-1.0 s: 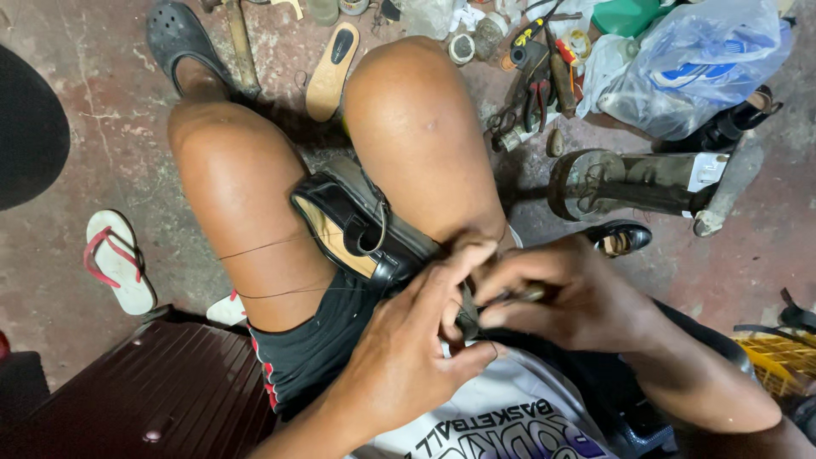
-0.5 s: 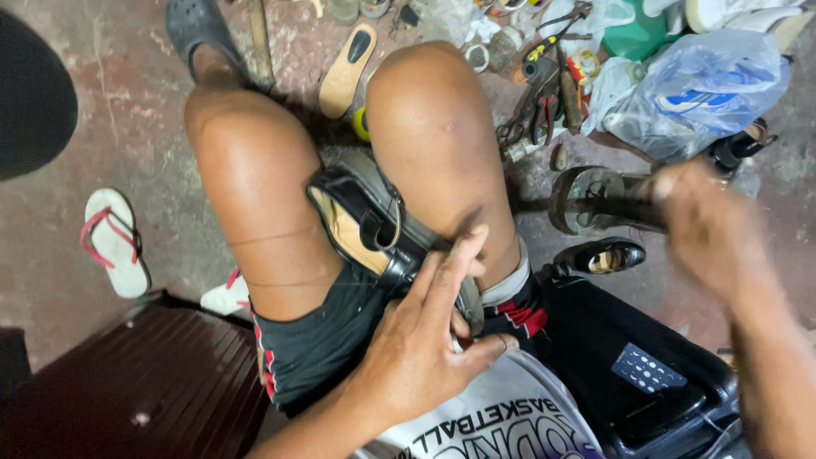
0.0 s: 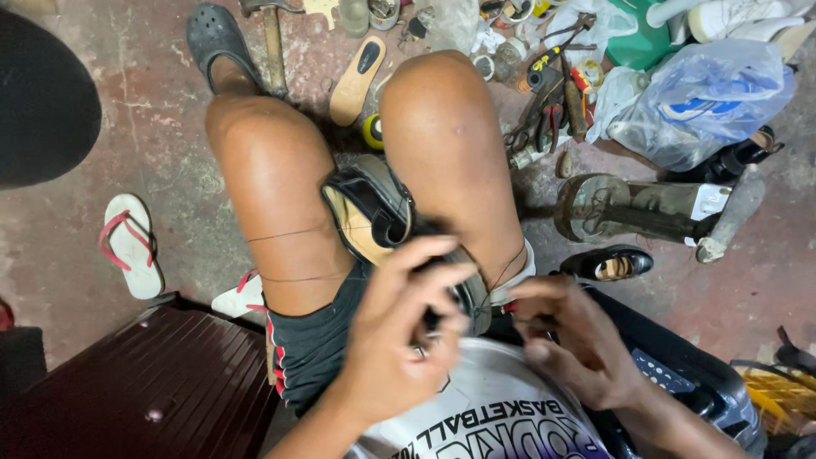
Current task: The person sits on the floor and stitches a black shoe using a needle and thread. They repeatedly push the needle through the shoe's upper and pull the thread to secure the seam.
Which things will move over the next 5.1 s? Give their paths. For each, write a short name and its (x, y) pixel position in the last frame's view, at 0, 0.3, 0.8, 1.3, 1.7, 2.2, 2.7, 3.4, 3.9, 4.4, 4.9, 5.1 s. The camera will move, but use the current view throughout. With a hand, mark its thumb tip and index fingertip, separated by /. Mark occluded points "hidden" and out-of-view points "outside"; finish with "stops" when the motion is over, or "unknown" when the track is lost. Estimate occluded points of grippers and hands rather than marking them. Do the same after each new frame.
black leather strap shoe: (395, 229) (402, 248) (411, 253) (411, 247) (416, 248) (410, 246) (412, 249) (390, 222) (398, 241) (404, 258) stops
stitching awl needle: hidden hidden (522, 298) hidden hidden hidden hidden hidden (478, 213) (504, 303) (489, 310) (489, 304)
thin dark thread: (286, 235) (286, 234) (272, 248) (273, 251) (277, 252) (277, 251) (284, 250) (279, 243) (274, 242) (291, 251) (289, 253) (285, 255)
left hand: (455, 315)/(451, 254) (371, 308)/(333, 335) (173, 329)/(161, 331) (405, 279)/(405, 270) (407, 279)/(399, 280) (405, 274)/(389, 284) (406, 278)/(383, 281) (401, 267)/(387, 271) (407, 276)/(405, 276) (450, 328)/(443, 315) (454, 325)/(445, 319) (453, 325)/(429, 324)
right hand: (528, 344)/(517, 292) (453, 341)/(474, 279) (478, 331)/(485, 269) (480, 330)/(484, 269) (485, 330)/(488, 271) (480, 331)/(483, 265) (495, 338)/(498, 270) (423, 242)/(450, 250) (488, 229)/(487, 252) (536, 316)/(513, 285) (534, 335)/(497, 298) (531, 333)/(495, 295)

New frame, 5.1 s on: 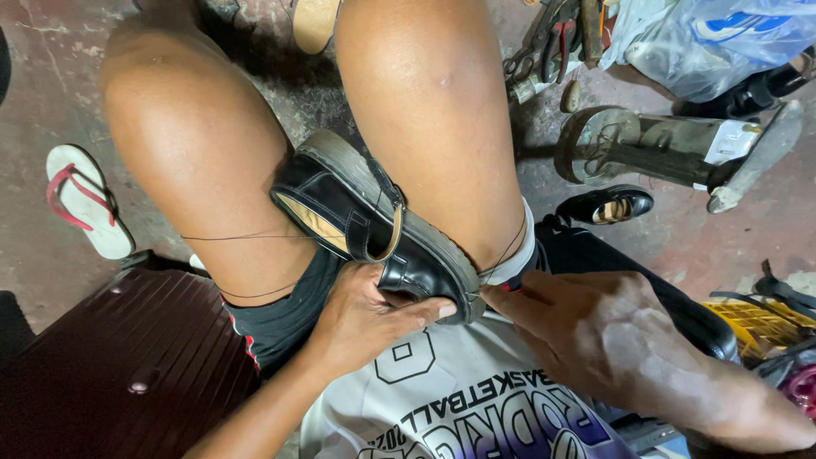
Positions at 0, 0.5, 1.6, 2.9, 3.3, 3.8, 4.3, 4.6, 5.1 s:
stitching awl needle: (482, 293) (465, 294) (497, 274) hidden hidden hidden hidden (500, 295) (495, 289)
left hand: (441, 309)/(414, 306) (437, 305)/(411, 259) (328, 314)/(309, 304) (386, 276)/(379, 278) (386, 273)/(353, 291) (391, 303)/(380, 285) (477, 294)/(479, 284) (471, 326)/(474, 281) (455, 297)/(458, 256)
right hand: (529, 327)/(490, 284) (480, 304)/(491, 300) (499, 281)/(508, 274) (476, 306)/(482, 291) (489, 295)/(526, 279) (537, 288)/(607, 272) (507, 329)/(556, 291) (504, 315)/(531, 289) (494, 354)/(486, 292)

